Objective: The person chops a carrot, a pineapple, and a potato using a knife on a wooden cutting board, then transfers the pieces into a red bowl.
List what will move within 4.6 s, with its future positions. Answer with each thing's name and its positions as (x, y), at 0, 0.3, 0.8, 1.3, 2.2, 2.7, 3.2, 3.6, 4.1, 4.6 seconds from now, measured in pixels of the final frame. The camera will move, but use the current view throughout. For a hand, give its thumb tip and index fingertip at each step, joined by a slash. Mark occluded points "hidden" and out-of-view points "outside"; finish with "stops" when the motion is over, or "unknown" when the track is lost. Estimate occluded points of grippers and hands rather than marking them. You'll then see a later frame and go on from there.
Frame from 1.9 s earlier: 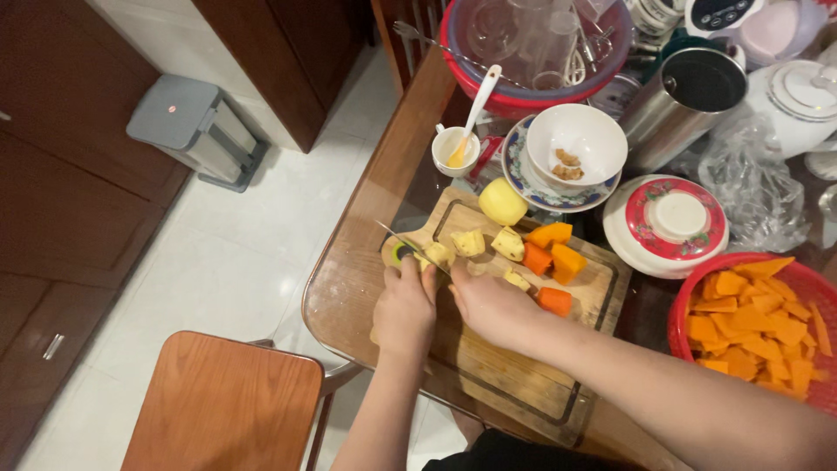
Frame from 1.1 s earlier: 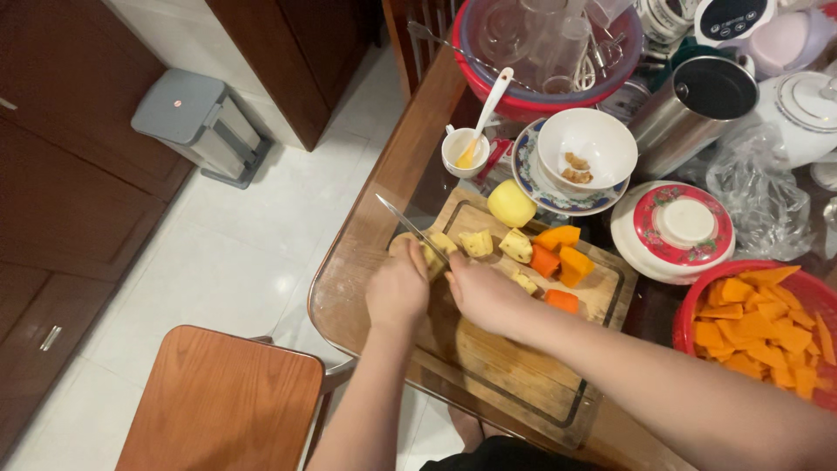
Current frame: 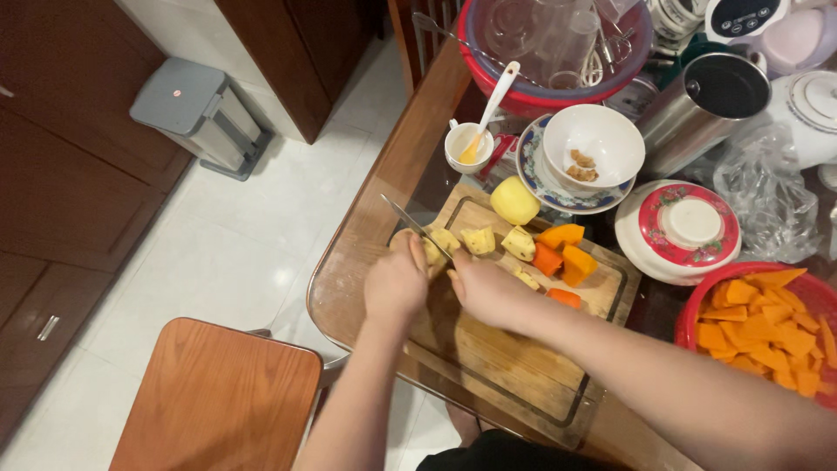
kitchen knife with perforated blade: (426, 235) (421, 232) (426, 234) (423, 239) (420, 238) (420, 237) (431, 243) (491, 262) (512, 262) (465, 301)
large yellow pineapple chunk: (437, 249) (429, 247) (433, 253) (435, 252) (425, 252) (428, 250) (422, 264) (428, 287) stops
left hand: (415, 238)/(409, 244) (407, 231)/(407, 237) (408, 233)/(411, 243) (417, 246)/(411, 250) (398, 228)/(405, 239) (409, 243)/(401, 248) (427, 258)/(412, 246) (437, 298)/(423, 269) (437, 295)/(410, 264) (434, 291)/(412, 278)
right hand: (450, 275)/(462, 270) (444, 271)/(455, 268) (447, 275)/(460, 273) (450, 281)/(460, 273) (440, 277)/(455, 274) (443, 274)/(457, 271) (443, 279)/(457, 282) (497, 287)/(492, 298) (527, 300)/(530, 289) (499, 341)/(507, 327)

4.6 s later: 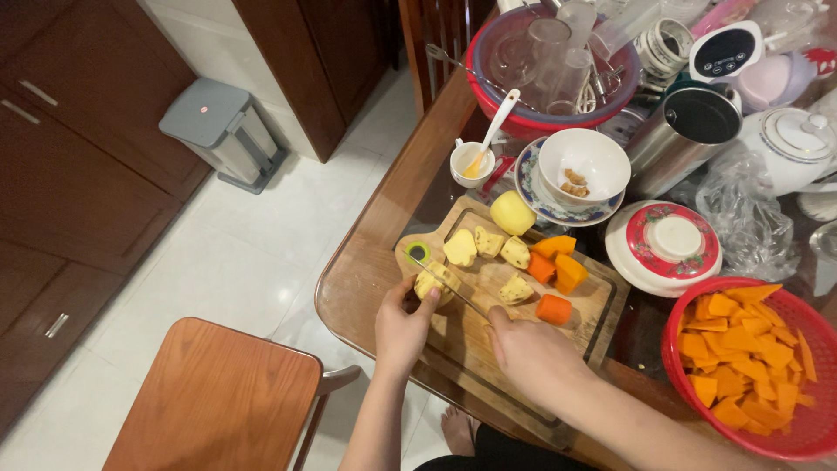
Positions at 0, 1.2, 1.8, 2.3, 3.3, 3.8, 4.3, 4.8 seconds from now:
left hand: (436, 290)/(416, 278) (435, 286)/(417, 280) (433, 284)/(416, 280) (437, 288)/(421, 286) (447, 220)/(438, 209) (452, 223)/(438, 204) stops
right hand: (495, 337)/(502, 326) (502, 333)/(499, 314) (500, 331)/(493, 313) (500, 325)/(488, 306) (502, 329)/(486, 296) (494, 323)/(486, 306) (488, 312)/(488, 307) (492, 324)/(488, 307)

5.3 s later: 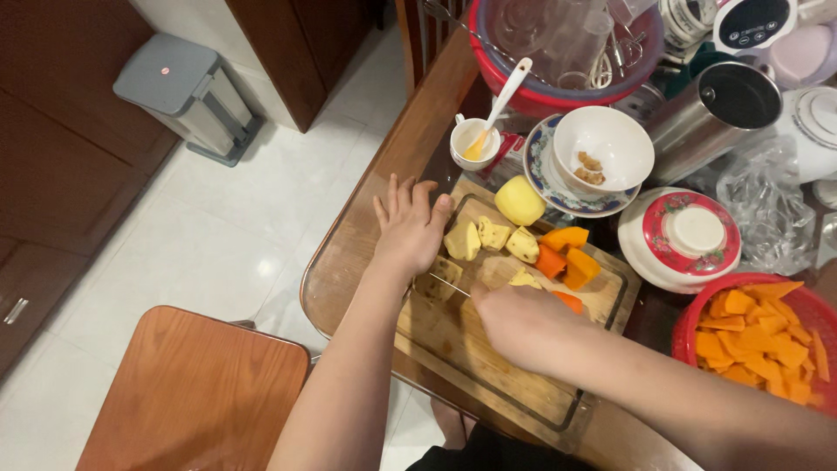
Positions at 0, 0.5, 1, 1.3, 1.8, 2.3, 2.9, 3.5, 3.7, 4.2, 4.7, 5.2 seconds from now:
kitchen knife with perforated blade: (452, 285) (456, 285) (459, 287) (462, 292) (449, 278) (453, 282) (447, 277) (445, 279) (442, 279) (440, 273) (434, 261) (442, 260)
large yellow pineapple chunk: (441, 279) (441, 279) (441, 279) (441, 279) (441, 279) (441, 279) (441, 279) (441, 279) (441, 279) (441, 279) (426, 263) (436, 263)
left hand: (447, 198)/(430, 184) (453, 195)/(431, 177) (455, 196)/(434, 178) (451, 197)/(433, 181) (433, 188)/(418, 177) (437, 188)/(421, 174) (431, 186)/(418, 174) (427, 185)/(414, 174) (423, 187)/(407, 175) (424, 181)/(413, 169) (438, 274)/(403, 258) (434, 256)/(420, 259)
right hand: (500, 313)/(489, 304) (493, 317)/(493, 298) (491, 319)/(495, 302) (486, 320)/(495, 311) (478, 300)/(486, 297) (483, 303)/(492, 298) (482, 301)/(487, 294) (485, 304)/(482, 291) (480, 300)/(477, 287) (462, 291)/(473, 288) stops

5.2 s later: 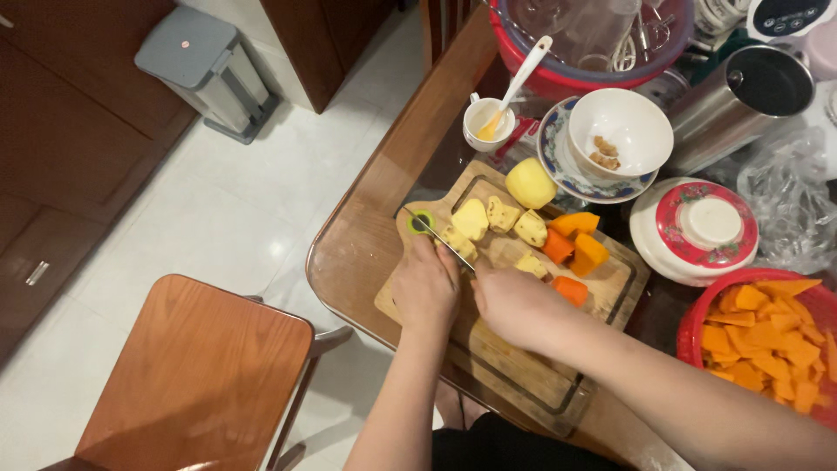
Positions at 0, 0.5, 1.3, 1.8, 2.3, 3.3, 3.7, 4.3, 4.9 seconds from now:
kitchen knife with perforated blade: (452, 251) (449, 249) (454, 261) (449, 258) (452, 257) (463, 269) (465, 271) (486, 259) (511, 280)
large yellow pineapple chunk: (446, 254) (439, 246) hidden hidden hidden hidden hidden (454, 266) (405, 256)
left hand: (444, 247)/(429, 249) (433, 241)/(424, 246) (435, 250)/(422, 253) (431, 249)/(420, 246) (434, 249)/(423, 250) (434, 249)/(425, 254) (435, 252)/(426, 256) (441, 252)/(424, 238) (396, 253)/(396, 238)
right hand: (474, 284)/(485, 280) (473, 282)/(482, 275) (478, 291)/(487, 277) (472, 290)/(482, 279) (477, 288)/(488, 279) (495, 301)/(503, 294) (485, 300)/(495, 294) (509, 295)/(514, 293) (550, 322)/(535, 295)

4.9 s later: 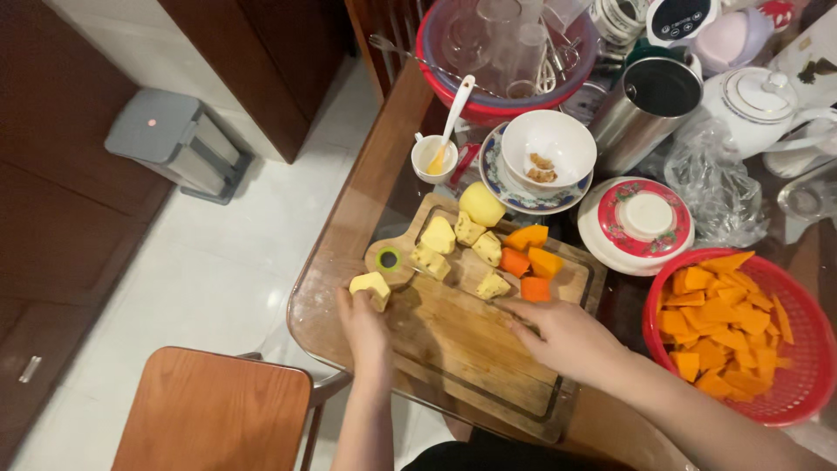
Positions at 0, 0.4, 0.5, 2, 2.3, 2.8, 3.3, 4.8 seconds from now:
kitchen knife with perforated blade: (473, 294) (471, 310) (473, 319) (482, 329) stops
large yellow pineapple chunk: (370, 289) (368, 294) (369, 278) (540, 294) (600, 295) (730, 369) (742, 395) (741, 392)
yellow pineapple half chunk: (430, 263) (430, 263) (430, 263) (430, 263) (430, 263) (419, 271) (689, 358) (682, 359)
small yellow pineapple chunk: (493, 285) (493, 285) (493, 285) (493, 285) (493, 285) (493, 285) (493, 285) (476, 282)
left hand: (363, 288)/(363, 273) (350, 275)/(367, 272) (356, 277)/(370, 265) (544, 313)/(529, 271) (593, 312)/(585, 261) (455, 281)/(415, 251) (729, 396)/(706, 327) (458, 275)/(466, 228)
right hand: (512, 328)/(497, 304) (514, 340)/(499, 301) (507, 351)/(493, 309) (583, 281)/(551, 274) (598, 300)/(585, 277) (726, 378)/(718, 354) (769, 382)/(746, 365) (485, 303)/(475, 265)

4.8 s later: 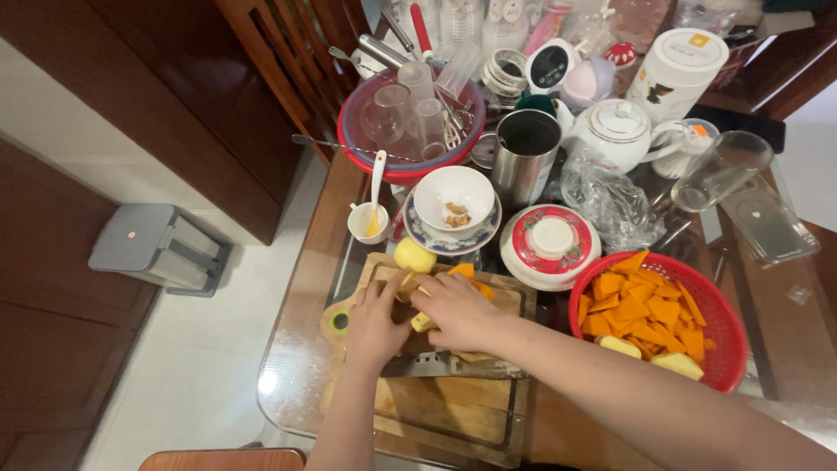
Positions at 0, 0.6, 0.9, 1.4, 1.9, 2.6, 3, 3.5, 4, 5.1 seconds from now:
whole peeled potato: (415, 255) (415, 255) (415, 255) (415, 255) (415, 255) (415, 255) (422, 258) (423, 265) (425, 267) (436, 301)
smooth-faced yellow pineapple chunk: hidden (374, 333) (374, 347) (567, 304) (647, 322) (648, 328) stops
angular yellow pineapple chunk: hidden hidden (395, 312) (670, 313) (717, 346) (695, 343) stops
small yellow pineapple chunk: (421, 321) (419, 337) (419, 339) (688, 316) (735, 360) (727, 360) stops
orange pumpkin wedges: (468, 277) (468, 277) (468, 277) (468, 277) (468, 277) (468, 277) (467, 275) (458, 285) (450, 286) (704, 269)
small carrot chunk: (459, 299) (459, 299) (459, 299) (459, 299) (459, 299) (459, 299) (461, 304) (455, 314) (451, 320) (682, 290)
left hand: (405, 317)/(403, 273) (370, 307)/(340, 290) (336, 319)/(359, 294) (590, 311)/(577, 283) (662, 341)/(667, 303) (462, 265)/(451, 257) (434, 277)/(407, 246) (434, 284)/(409, 244) (432, 292)/(410, 245) (464, 320)/(435, 267)
right hand: (432, 338)/(416, 304) (434, 346)/(409, 327) (433, 350)/(409, 328) (667, 333)/(668, 302) (711, 363)/(715, 333) (579, 312)/(583, 280) (465, 339)/(453, 281) (453, 334)/(445, 289) (453, 343)/(442, 301) (667, 308)/(694, 270)

